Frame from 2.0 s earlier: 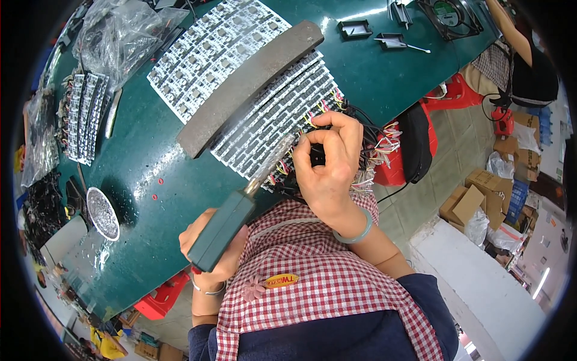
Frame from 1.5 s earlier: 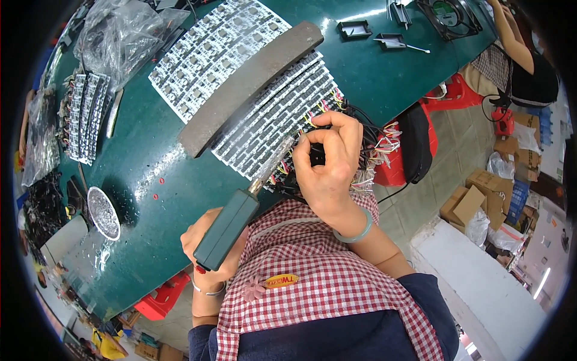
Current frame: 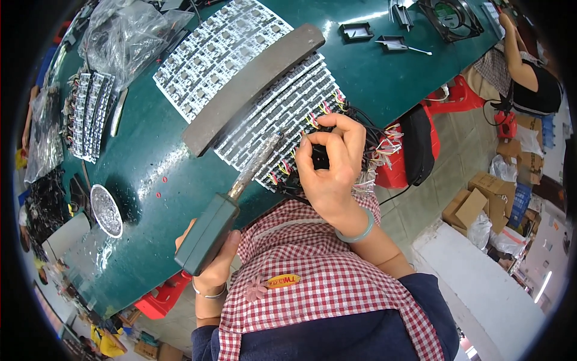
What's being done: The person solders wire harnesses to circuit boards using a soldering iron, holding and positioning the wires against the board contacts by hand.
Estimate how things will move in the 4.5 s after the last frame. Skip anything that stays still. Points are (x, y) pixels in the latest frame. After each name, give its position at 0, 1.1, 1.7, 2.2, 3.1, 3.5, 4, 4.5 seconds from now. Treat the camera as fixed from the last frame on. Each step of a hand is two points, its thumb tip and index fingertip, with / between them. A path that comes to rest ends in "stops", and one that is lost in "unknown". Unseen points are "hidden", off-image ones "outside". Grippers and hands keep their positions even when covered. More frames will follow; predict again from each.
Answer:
green soldering gun: (220, 211) (237, 209) (239, 208) (109, 263) (126, 236) (127, 235) (128, 236) (157, 219)
black wire harness with colored leads: hidden hidden hidden hidden hidden outside outside (332, 109)
left hand: (234, 233)/(221, 219) (240, 230)/(234, 219) (240, 231)/(232, 220) (127, 271)/(121, 268) (154, 240)/(128, 233) (156, 239)/(131, 233) (155, 240)/(131, 233) (195, 233)/(156, 215)
right hand: (307, 143)/(313, 138) (308, 144)/(312, 143) (307, 144)/(311, 143) (309, 139)/(312, 140) outside outside outside (328, 123)/(308, 92)

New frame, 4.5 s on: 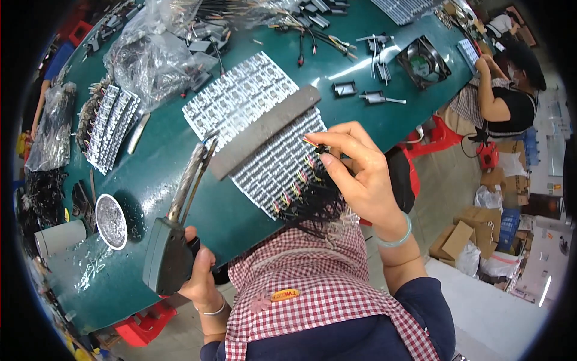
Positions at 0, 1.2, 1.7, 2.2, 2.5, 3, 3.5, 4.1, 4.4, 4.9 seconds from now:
green soldering gun: (169, 233) (220, 241) (227, 249) (233, 248) (236, 247) (235, 247) (237, 246) (228, 252) stops
black wire harness with colored leads: (325, 151) (311, 198) (310, 199) (309, 196) (309, 196) (308, 196) (309, 197) (307, 200) stops
left hand: (202, 251)/(168, 229) (237, 265)/(216, 242) (241, 266)/(231, 253) (243, 267)/(233, 253) (243, 267)/(234, 253) (243, 267)/(234, 253) (243, 267)/(235, 252) (239, 271)/(229, 256) stops
right hand: (321, 161)/(308, 137) (299, 190)/(304, 188) (297, 191)/(303, 188) (298, 187)/(302, 184) (298, 187)/(302, 186) (298, 187)/(302, 186) (298, 187)/(302, 185) (294, 188)/(299, 188) stops

